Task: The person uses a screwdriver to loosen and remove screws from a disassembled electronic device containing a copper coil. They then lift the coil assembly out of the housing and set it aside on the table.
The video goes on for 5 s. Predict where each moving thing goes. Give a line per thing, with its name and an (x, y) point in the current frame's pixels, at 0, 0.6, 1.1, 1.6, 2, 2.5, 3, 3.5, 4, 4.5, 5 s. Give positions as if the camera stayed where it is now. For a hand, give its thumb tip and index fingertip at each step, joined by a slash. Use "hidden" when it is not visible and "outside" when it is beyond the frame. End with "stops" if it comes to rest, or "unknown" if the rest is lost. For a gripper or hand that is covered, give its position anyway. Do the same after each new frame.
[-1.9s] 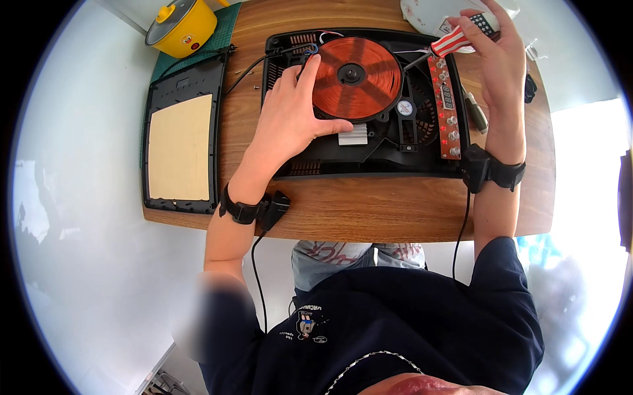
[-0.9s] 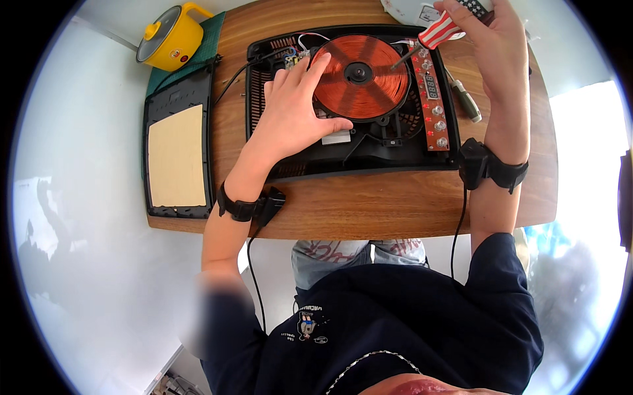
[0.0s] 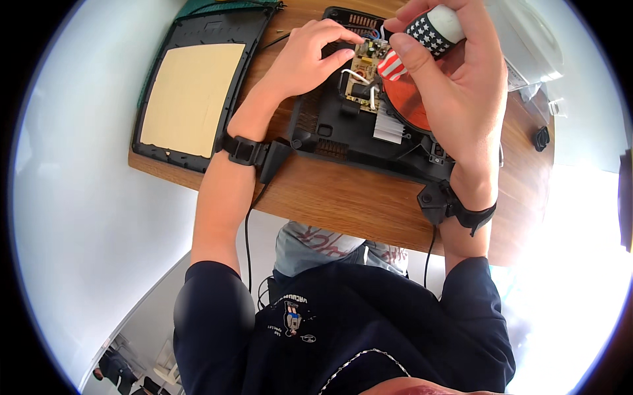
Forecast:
screwdriver with stars-and-stripes handle: (398, 62) (383, 67) (383, 68) (385, 68) (382, 70) (381, 73) (380, 75) (376, 77) (373, 78) (376, 82) (373, 84)
right hand: (401, 34)/outside (393, 48)/outside (389, 43)/outside (385, 39)/outside (380, 24)/(383, 3) (408, 20)/(379, 21) (404, 21)/(379, 30) (414, 21)/(381, 34) (414, 23)/(382, 37) (415, 30)/(390, 45) (407, 28)/(378, 41)

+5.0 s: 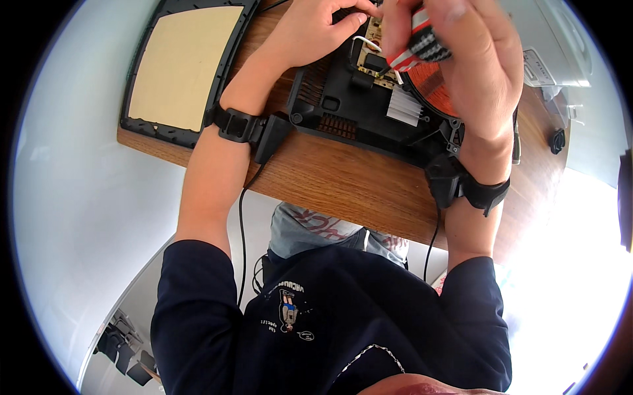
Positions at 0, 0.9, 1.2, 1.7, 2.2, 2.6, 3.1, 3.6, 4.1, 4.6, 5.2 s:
screwdriver with stars-and-stripes handle: (408, 54) (406, 41) (404, 34) (407, 37) (413, 36) (417, 35) (419, 36) (413, 35) (436, 49) (452, 55) (442, 53)
left hand: (365, 15)/(367, 12) (365, 17)/(368, 11) (364, 15)/(366, 11) (364, 16)/(371, 15) (362, 15)/(370, 13) (363, 15)/(372, 14) (366, 16)/(373, 9) (360, 15)/(376, 12) (376, 29)/(393, 27) (377, 37)/(387, 31) outside
right hand: outside/(418, 3) outside outside outside (479, 2)/outside outside outside (443, 8)/outside (459, 26)/outside (458, 26)/outside (454, 27)/outside

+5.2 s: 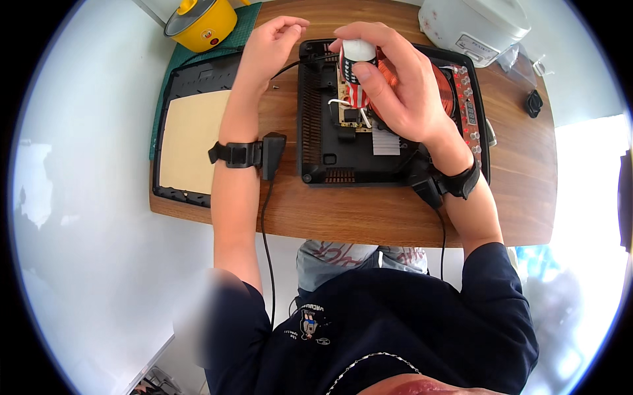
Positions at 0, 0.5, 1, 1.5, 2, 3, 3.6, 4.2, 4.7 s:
left hand: (300, 33)/(305, 27) (321, 49)/(319, 35) (294, 11)/(299, 4) (291, 4)/(296, 5) (361, 55)/(381, 15) (343, 42)/(330, 42) (332, 75)/(338, 61) (339, 97)/(343, 73) (341, 98)/(340, 78)
right hand: (359, 67)/(344, 36) (366, 63)/(351, 28) (364, 61)/(346, 31) (353, 70)/(361, 30) (360, 83)/(372, 19) (351, 93)/(352, 31) (360, 84)/(351, 35) (356, 87)/(344, 45) (374, 78)/(349, 41)

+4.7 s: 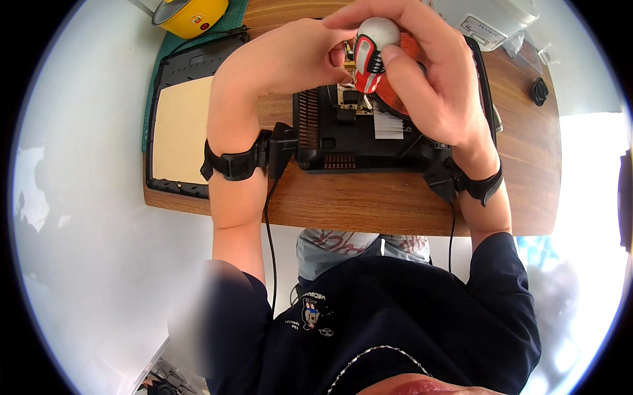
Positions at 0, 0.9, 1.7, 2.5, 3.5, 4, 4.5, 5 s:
screwdriver with stars-and-stripes handle: (369, 73) (359, 70) (359, 73) (367, 54) outside outside outside outside
left hand: (339, 79)/(337, 58) (337, 79)/(346, 59) (341, 74)/(332, 64) (331, 79)/(339, 59) outside outside (275, 31)/(270, 27) (273, 42)/(273, 37)
right hand: (376, 54)/(347, 13) (355, 58)/(336, 5) (350, 66)/(340, 10) (397, 28)/outside unknown

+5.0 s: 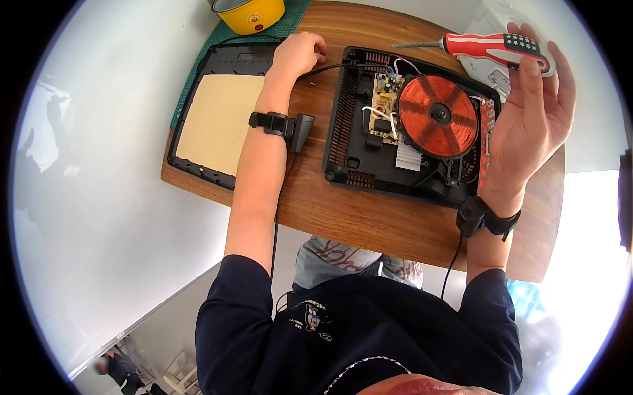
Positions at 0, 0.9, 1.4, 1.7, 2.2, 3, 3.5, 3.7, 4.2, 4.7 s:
screwdriver with stars-and-stripes handle: (473, 45) (476, 47) (476, 48) (472, 62) (402, 104) (391, 109) (384, 112) (387, 108) (390, 106) (386, 98)
left hand: (320, 56)/(320, 51) (371, 61)/(374, 51) (373, 58)/(371, 48) (385, 72)/(385, 64) outside (445, 63)/(442, 43) (430, 71)/(437, 50) (393, 77)/(426, 59) (393, 81)/(425, 74) (415, 83)/(404, 60)
right hand: (537, 63)/(545, 42) (538, 65)/(549, 44) (532, 56)/(554, 41) (523, 59)/(541, 36) (412, 88)/(413, 55) (397, 95)/(406, 51) (382, 95)/(397, 54) (384, 99)/(393, 62) (384, 105)/(402, 49) (383, 103)/(394, 44)

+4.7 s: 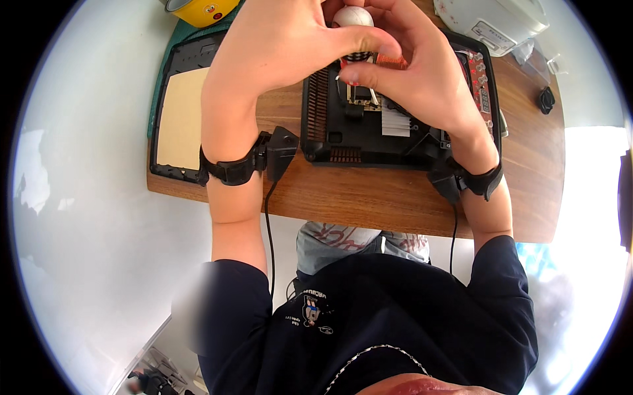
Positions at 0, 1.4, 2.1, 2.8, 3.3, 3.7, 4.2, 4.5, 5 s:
screwdriver with stars-and-stripes handle: (351, 59) (356, 66) (357, 63) (356, 68) (354, 64) (354, 64) (354, 62) (357, 66) (431, 6)
left hand: (382, 38)/(364, 14) (379, 41)/(379, 9) (366, 37)/(377, 12) (398, 57)/(402, 14) (362, 52)/(374, 11) (354, 42)/(369, 15) (373, 51)/(372, 14) (394, 24)/outside (339, 51)/(348, 11)
right hand: (348, 65)/(352, 1) (353, 62)/outside (357, 61)/outside (352, 64)/outside (353, 73)/outside (345, 68)/outside (338, 66)/outside (354, 54)/outside outside

